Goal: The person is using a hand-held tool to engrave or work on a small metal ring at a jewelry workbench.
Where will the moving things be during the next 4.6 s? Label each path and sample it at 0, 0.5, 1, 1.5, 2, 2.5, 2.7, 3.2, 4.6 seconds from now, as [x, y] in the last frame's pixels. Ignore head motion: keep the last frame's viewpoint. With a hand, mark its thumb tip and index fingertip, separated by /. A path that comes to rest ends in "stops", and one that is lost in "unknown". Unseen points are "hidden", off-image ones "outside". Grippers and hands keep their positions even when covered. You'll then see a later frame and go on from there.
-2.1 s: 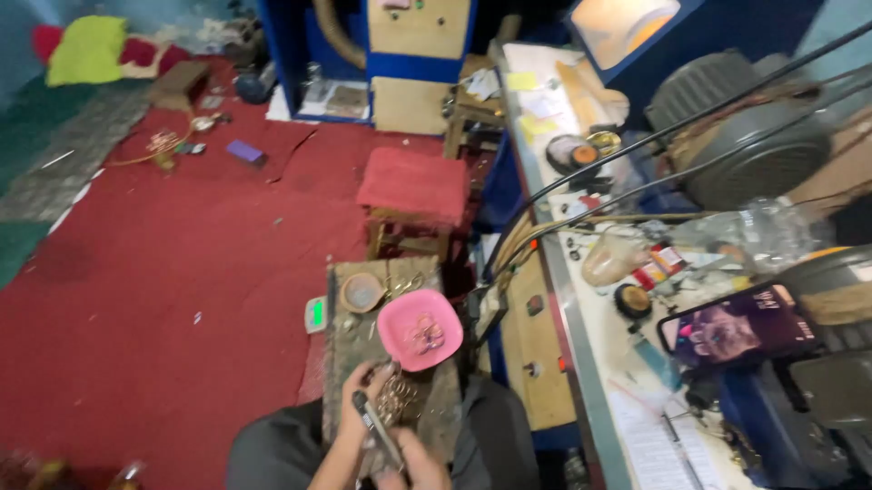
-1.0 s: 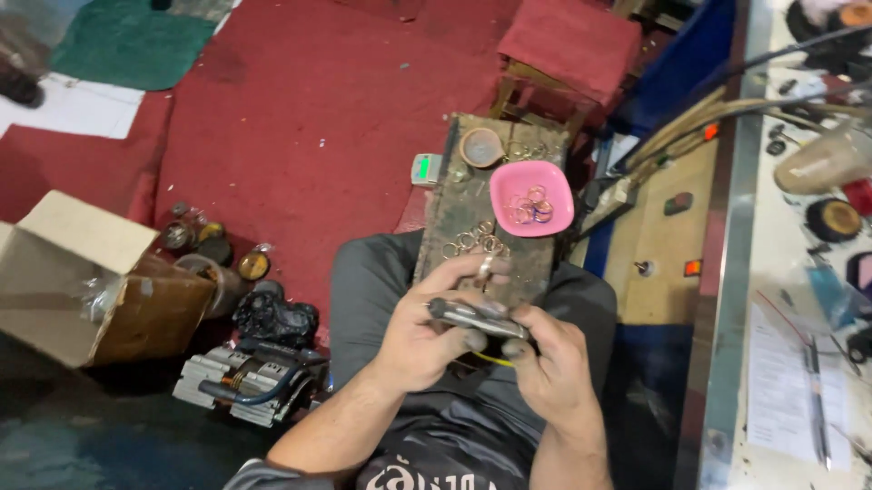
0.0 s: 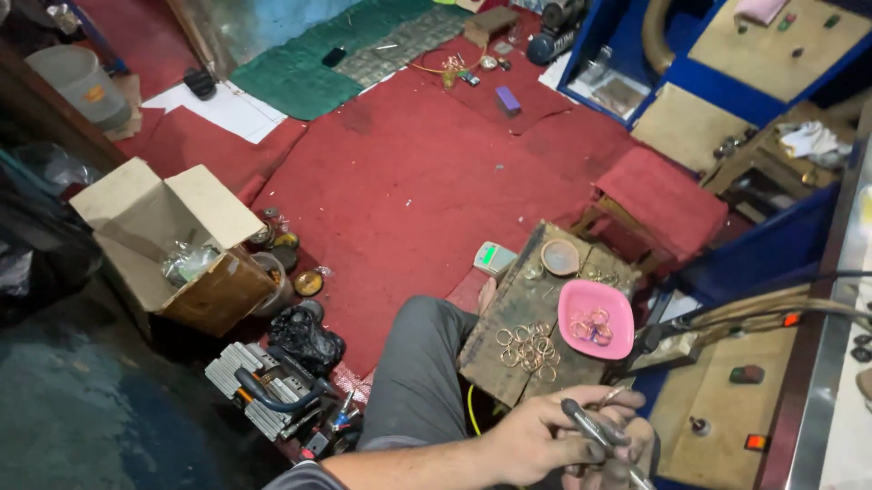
metal pen-shaped engraving tool: [597, 434] [664, 432] [682, 437] [714, 465] [690, 475] [636, 455] [641, 450] [637, 454] [645, 439]
rose-gold metal ring: [612, 396] [575, 421] [618, 450] [616, 438] [618, 458] [575, 447] [572, 444] [571, 449] [584, 443]
yellow air hose: [474, 411] outside outside outside outside outside outside outside outside
left hand: [607, 454]/[624, 438] [570, 430]/[594, 400] [579, 467]/[620, 430] [591, 452]/[601, 426] [594, 481]/[611, 452] [567, 472]/[585, 456] [562, 469]/[571, 453] [559, 474]/[566, 457] [571, 460]/[587, 461]
right hand: [627, 448]/[611, 448] [654, 485]/[646, 456] [644, 453]/[668, 457] [657, 448]/[693, 475] [636, 449]/[655, 465] [588, 441]/[617, 455] [585, 440]/[618, 457] [584, 442]/[613, 457] [604, 431]/[632, 445]

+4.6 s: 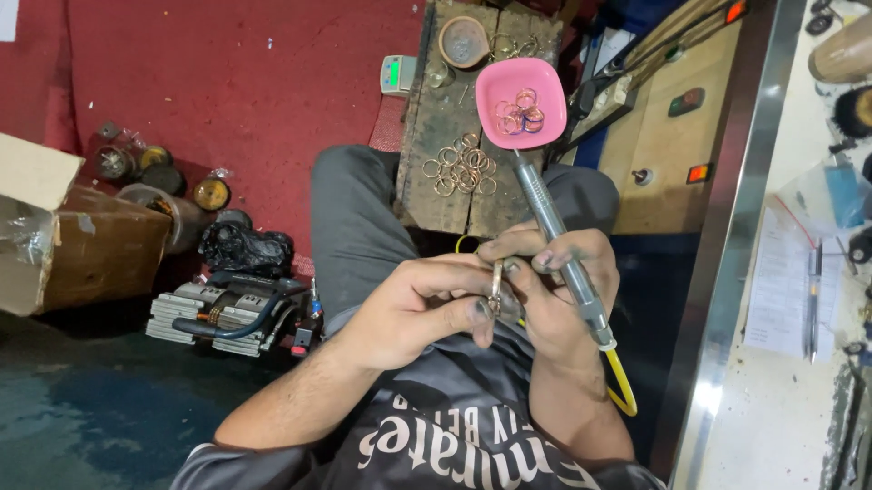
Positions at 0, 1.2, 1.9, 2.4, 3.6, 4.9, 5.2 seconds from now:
metal pen-shaped engraving tool: [564, 252] [550, 323] [594, 342] [562, 349] [553, 348] stops
rose-gold metal ring: [496, 284] [398, 274] [415, 283] [431, 279] [419, 289] [415, 291] [411, 292]
yellow air hose: [623, 385] [452, 331] [466, 338] [597, 396] [403, 258] stops
left hand: [485, 310]/[507, 299] [411, 303]/[416, 289] [419, 313]/[422, 297] [441, 319]/[426, 283] [444, 323]/[419, 296] [441, 319]/[422, 295] [438, 317]/[421, 295]
right hand: [515, 262]/[551, 263] [521, 319]/[533, 257] [506, 333]/[514, 321] [490, 353]/[491, 328] [479, 340]/[480, 323] [480, 324]/[486, 317] [482, 322]/[486, 315]

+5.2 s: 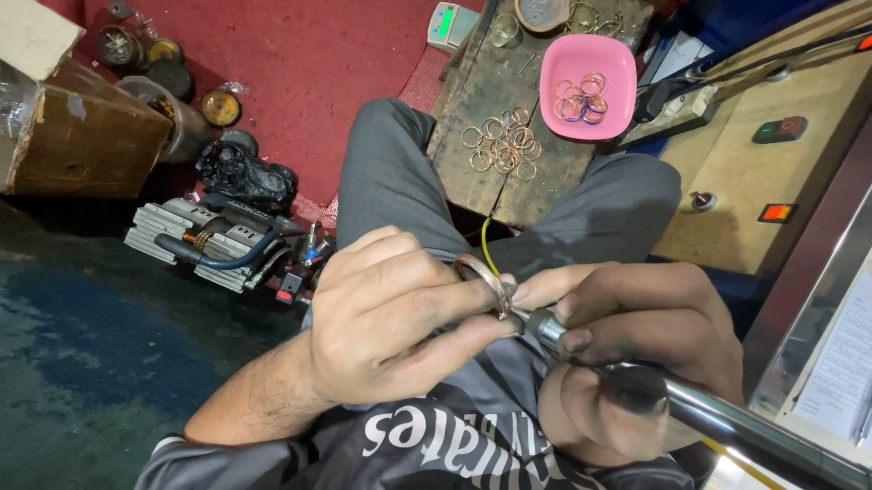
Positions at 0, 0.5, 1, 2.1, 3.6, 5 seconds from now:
metal pen-shaped engraving tool: [692, 407] [690, 405] [679, 400] [660, 387] [658, 385] [649, 398]
rose-gold metal ring: [484, 284] [482, 283] [479, 283] [471, 278] [476, 267] [491, 276]
yellow air hose: [485, 242] [484, 241] [484, 239] [476, 236] [470, 226] [469, 238]
left hand: [513, 325]/[496, 292] [512, 324]/[490, 292] [509, 316]/[486, 293] [501, 303]/[482, 286] [501, 304]/[490, 281] [500, 325]/[489, 297]
right hand: [590, 353]/[581, 339] [584, 346]/[576, 337] [584, 349]/[573, 338] [574, 336]/[559, 329] [577, 335]/[565, 329] [608, 372]/[569, 355]

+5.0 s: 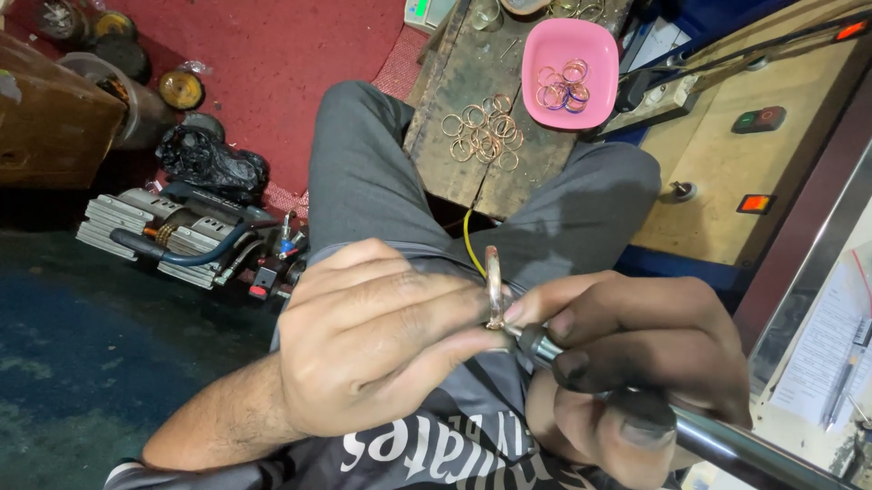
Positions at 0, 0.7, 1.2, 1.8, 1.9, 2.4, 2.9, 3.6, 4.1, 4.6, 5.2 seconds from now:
metal pen-shaped engraving tool: [677, 427] [659, 436] [659, 436] [655, 437] [657, 434] [649, 430] [647, 420] [643, 418] [662, 425] [649, 436] [644, 431]
rose-gold metal ring: [493, 286] [466, 302] [461, 305] [459, 306] [460, 305] [459, 303] [457, 299] [457, 299] [469, 293] [475, 292] [479, 290]
yellow air hose: [469, 245] [469, 263] [470, 261] [469, 262] [468, 262] [466, 258] [461, 254] [455, 252] [452, 247] [453, 232] [450, 236]
left hand: [504, 341]/[490, 308] [511, 337]/[486, 319] [506, 333]/[479, 325] [503, 333]/[479, 323] [506, 332]/[482, 322] [501, 333]/[481, 317] [507, 319]/[480, 305] [500, 324]/[486, 301] [509, 333]/[490, 304] stops
right hand: [636, 403]/[580, 372] [618, 417]/[590, 387] [639, 444]/[585, 387] [646, 458]/[569, 393] [584, 394]/[584, 382] [596, 424]/[560, 384] [543, 369]/[574, 373] [610, 408]/[577, 370] [626, 405]/[597, 381] [548, 388]/[588, 396] [626, 423]/[586, 389]

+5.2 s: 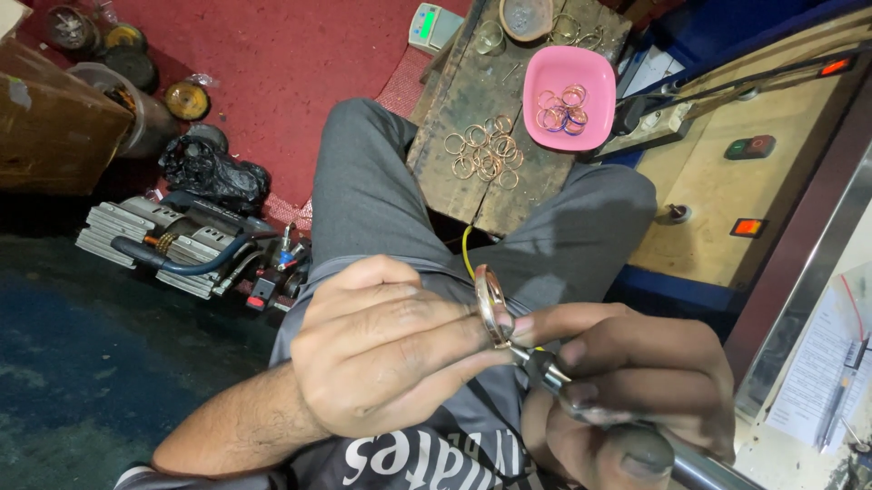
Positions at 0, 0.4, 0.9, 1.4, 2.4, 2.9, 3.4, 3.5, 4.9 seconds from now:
rose-gold metal ring: [492, 305] [494, 307] [500, 307] [499, 305] [494, 304] [504, 306] [503, 306] [502, 306] [470, 306]
left hand: [516, 350]/[502, 326] [515, 354]/[499, 332] [508, 353]/[500, 338] [512, 350]/[500, 334] [512, 351]/[497, 329] [510, 350]/[499, 328] [509, 352]/[500, 331] [510, 352]/[502, 327] [498, 333]/[481, 321]
right hand: [636, 434]/[594, 402] [628, 451]/[588, 408] [658, 458]/[596, 404] [645, 458]/[589, 408] [646, 448]/[582, 404] [623, 428]/[591, 408] [650, 437]/[593, 407] [649, 440]/[594, 405] [607, 402]/[555, 373]

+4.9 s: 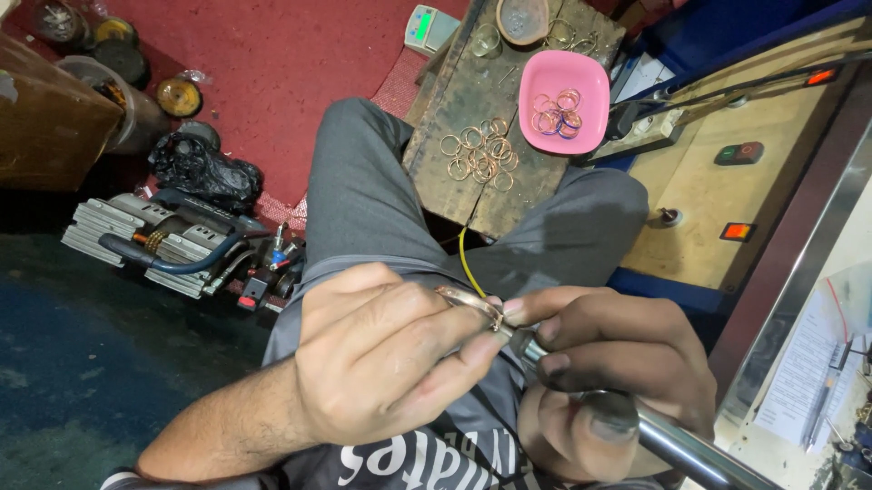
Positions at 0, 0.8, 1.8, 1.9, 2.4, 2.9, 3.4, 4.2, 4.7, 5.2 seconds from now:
metal pen-shaped engraving tool: [649, 426] [671, 425] [750, 429] [740, 414] [739, 452] [707, 442] [701, 437] [704, 440] [699, 432] [688, 426]
rose-gold metal ring: [471, 305] [486, 296] [507, 291] [511, 292] [514, 289] [501, 292] [502, 290] [502, 297] stops
yellow air hose: [466, 264] [464, 246] [552, 398] [550, 394] [554, 382] [551, 375] [546, 369] [480, 260] [479, 260] [468, 258]
left hand: [499, 332]/[482, 320] [502, 333]/[500, 315] [508, 336]/[506, 291] [506, 338]/[504, 290] [519, 333]/[507, 298] [521, 340]/[502, 309] [518, 333]/[503, 310] [516, 347]/[506, 321] stops
right hand: [610, 399]/[556, 372] [612, 378]/[580, 360] [712, 406]/[700, 316] [705, 422]/[653, 338] [706, 442]/[600, 365] [591, 398]/[583, 367] [583, 385]/[581, 354] [607, 384]/[585, 367] [598, 376]/[579, 366] [590, 366]/[578, 361]

